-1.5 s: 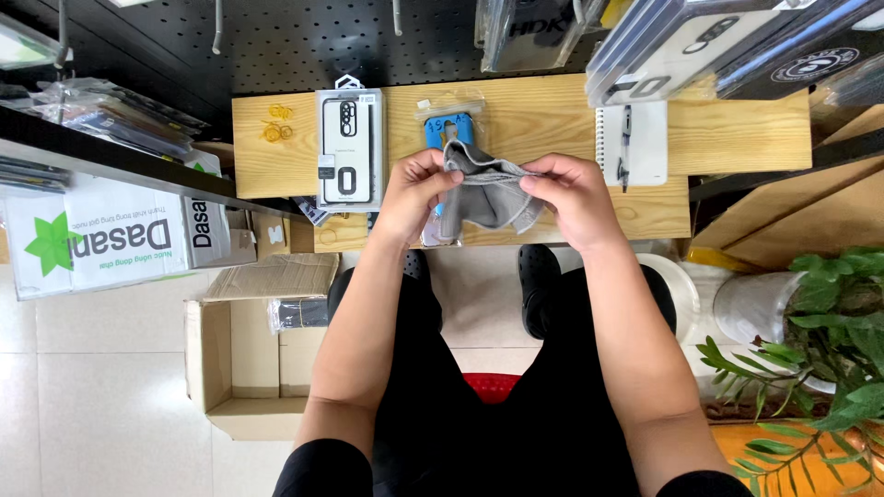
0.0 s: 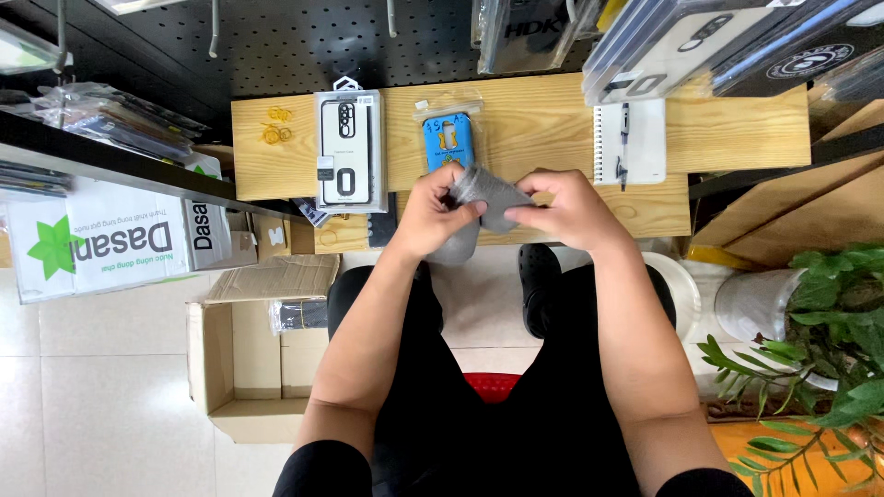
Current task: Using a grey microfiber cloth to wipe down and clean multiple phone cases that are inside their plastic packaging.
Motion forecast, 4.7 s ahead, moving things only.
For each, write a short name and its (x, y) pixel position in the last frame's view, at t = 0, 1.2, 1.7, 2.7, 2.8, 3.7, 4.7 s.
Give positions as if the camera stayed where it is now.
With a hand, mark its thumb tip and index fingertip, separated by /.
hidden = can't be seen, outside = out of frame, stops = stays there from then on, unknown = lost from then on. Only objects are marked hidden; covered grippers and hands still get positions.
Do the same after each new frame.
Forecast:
grey microfiber cloth: (481, 204) (508, 211) (533, 220) (518, 209) (521, 203) (479, 197) (520, 209)
left hand: (486, 206)/(471, 200) (467, 192)/(475, 187) (477, 198)/(487, 189) (434, 201)/(496, 170) (455, 193)/(513, 194) (466, 200)/(470, 178) (453, 210)/(465, 224)
right hand: (508, 215)/(504, 202) (545, 207)/(551, 199) (565, 212)/(580, 199) (587, 160)/(580, 171) (581, 144)/(579, 157) (512, 190)/(508, 183) (552, 191)/(554, 177)

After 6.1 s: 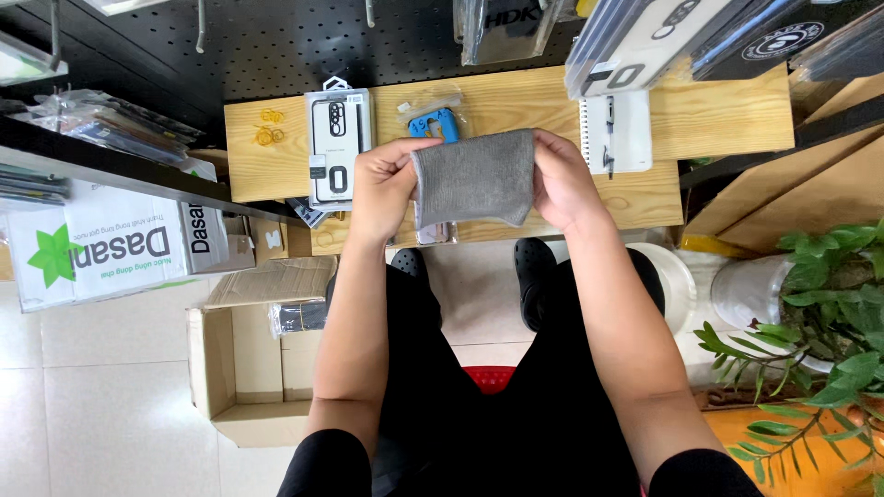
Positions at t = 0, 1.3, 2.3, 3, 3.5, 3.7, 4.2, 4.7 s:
grey microfiber cloth: (474, 178) (496, 182) (524, 154) (471, 169) (435, 221) (484, 202) (476, 156) (435, 216)
blue cartoon phone case in clear bag: (434, 127) (434, 127) (432, 174) (446, 185) (388, 134) (396, 140) (460, 180) (400, 142)
left hand: (426, 159)/(433, 145) (438, 147)/(434, 123) (452, 199)/(440, 156) (454, 227)/(451, 152) (384, 157)/(367, 113) (408, 158)/(377, 110) (443, 215)/(456, 163) (392, 169)/(379, 129)
right hand: (521, 138)/(510, 143) (538, 156)/(497, 150) (506, 186)/(513, 181) (453, 222)/(444, 166) (435, 257)/(402, 218) (500, 196)/(496, 168) (452, 217)/(439, 159) (420, 270)/(393, 219)

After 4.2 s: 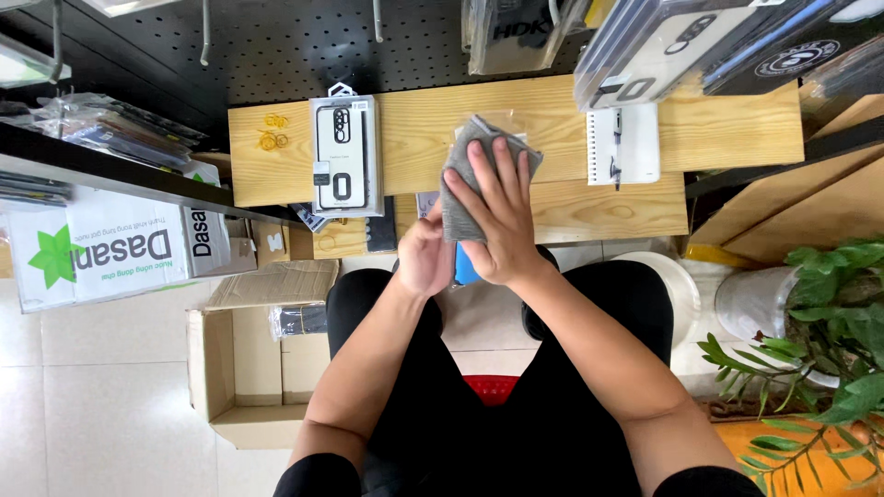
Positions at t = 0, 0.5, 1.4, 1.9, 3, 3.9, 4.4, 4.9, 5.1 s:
grey microfiber cloth: (483, 173) (440, 231) (480, 172) (467, 207) (468, 190) (503, 181) (469, 182) (542, 161) (577, 155)
blue cartoon phone case in clear bag: (470, 207) (409, 160) (452, 194) (400, 172) (455, 197) (476, 213) (458, 246) (447, 223) (446, 224)
left hand: (448, 228)/(462, 175) (397, 180)/(384, 139) (471, 231)/(461, 171) (405, 195)/(374, 118) (477, 226)/(483, 188) (478, 233)/(499, 187) (469, 226)/(463, 171) (448, 224)/(436, 146) (445, 222)/(431, 142)
right hand: (458, 233)/(445, 174) (424, 286)/(398, 233) (468, 215)/(476, 156) (467, 222)/(466, 176) (451, 243)/(432, 194) (517, 180)/(493, 156) (464, 221)/(455, 179) (576, 153)/(574, 142) (608, 145)/(606, 145)

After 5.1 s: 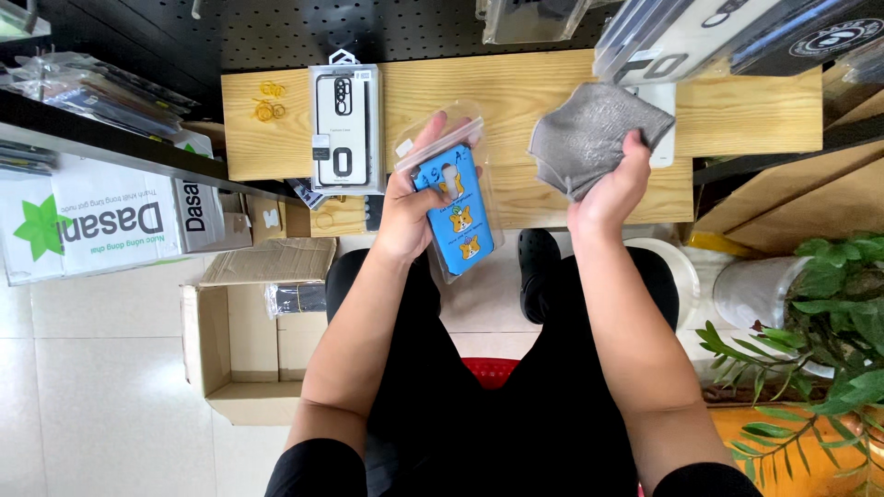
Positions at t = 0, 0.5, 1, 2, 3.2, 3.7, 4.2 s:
grey microfiber cloth: (594, 135) (547, 136) (454, 183) (529, 145) (456, 185) (543, 153) (456, 174)
blue cartoon phone case in clear bag: (454, 204) (445, 198) (452, 206) (459, 210) (413, 180) (417, 186) (464, 215)
left hand: (453, 203)/(441, 116) (441, 197)/(427, 114) (468, 206)/(469, 129) (460, 204)/(444, 120) (402, 172)/(363, 88) (401, 166)/(382, 94) (413, 147)/(440, 111)
right hand: (629, 126)/(624, 126) (574, 143)/(571, 127) (452, 227)/(425, 182) (515, 182)/(513, 189) (467, 214)/(446, 175) (574, 149)/(570, 142) (446, 212)/(427, 166)

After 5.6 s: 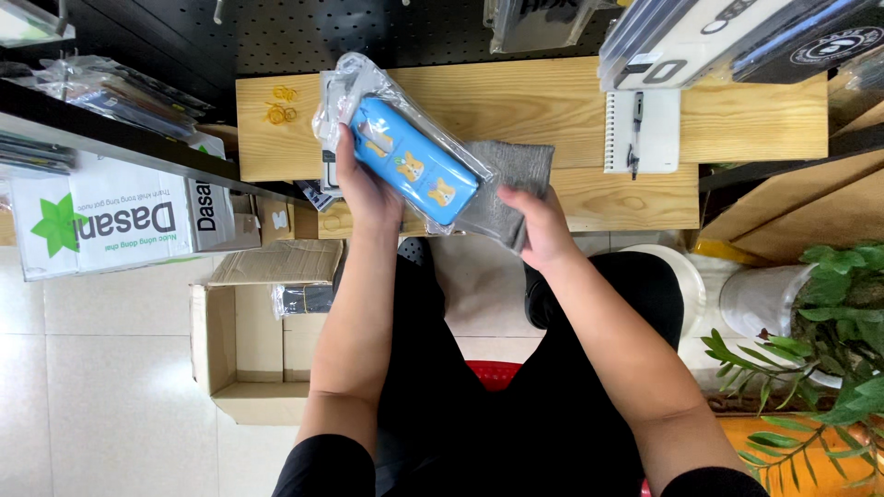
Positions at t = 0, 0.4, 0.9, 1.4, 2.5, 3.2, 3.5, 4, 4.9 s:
grey microfiber cloth: (508, 186) (500, 181) (440, 210) (511, 136) (460, 202) (464, 194) (495, 169) (554, 146) (534, 139)
blue cartoon phone case in clear bag: (410, 159) (441, 148) (421, 136) (484, 204) (402, 146) (467, 143) (488, 179) (474, 171) (486, 194)
left hand: (341, 123)/(366, 118) (421, 139)/(382, 130) (362, 151)/(430, 122) (505, 205)/(510, 162) (357, 153)/(419, 104) (392, 155)/(428, 110) (435, 171)/(489, 150) (449, 183)/(437, 109) (467, 203)/(480, 130)
right hand: (497, 194)/(500, 182) (492, 196)/(487, 187) (424, 271)/(407, 222) (491, 195)/(493, 127) (478, 233)/(446, 218) (448, 258)/(420, 202) (465, 210)/(456, 161) (568, 158)/(543, 146) (537, 160)/(535, 111)

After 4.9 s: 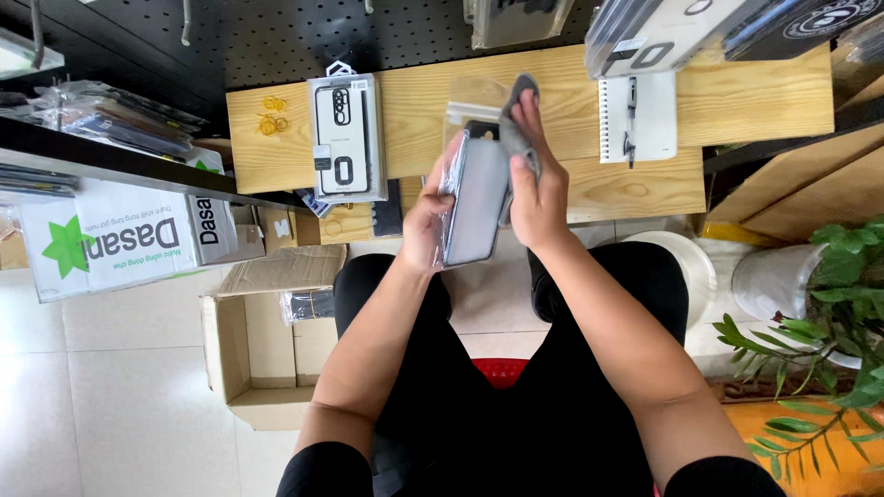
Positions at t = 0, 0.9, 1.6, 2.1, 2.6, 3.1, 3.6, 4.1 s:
grey microfiber cloth: (517, 135) (501, 139) (486, 154) (536, 139) (482, 154) (525, 135) (442, 170) (475, 152)
blue cartoon phone case in clear bag: (472, 193) (476, 188) (475, 209) (477, 209) (476, 222) (471, 209) (413, 162) (460, 173)
left hand: (453, 204)/(462, 129) (470, 199)/(471, 146) (486, 230)/(506, 181) (469, 201)/(462, 131) (467, 213)/(468, 146) (434, 164)/(452, 132) (363, 138)/(401, 101) (445, 196)/(457, 129)
right hand: (521, 156)/(517, 106) (515, 151)/(509, 119) (480, 179)/(461, 142) (543, 156)/(526, 106) (479, 180)/(473, 139) (532, 146)/(521, 149) (427, 229)/(407, 191) (465, 196)/(454, 151)

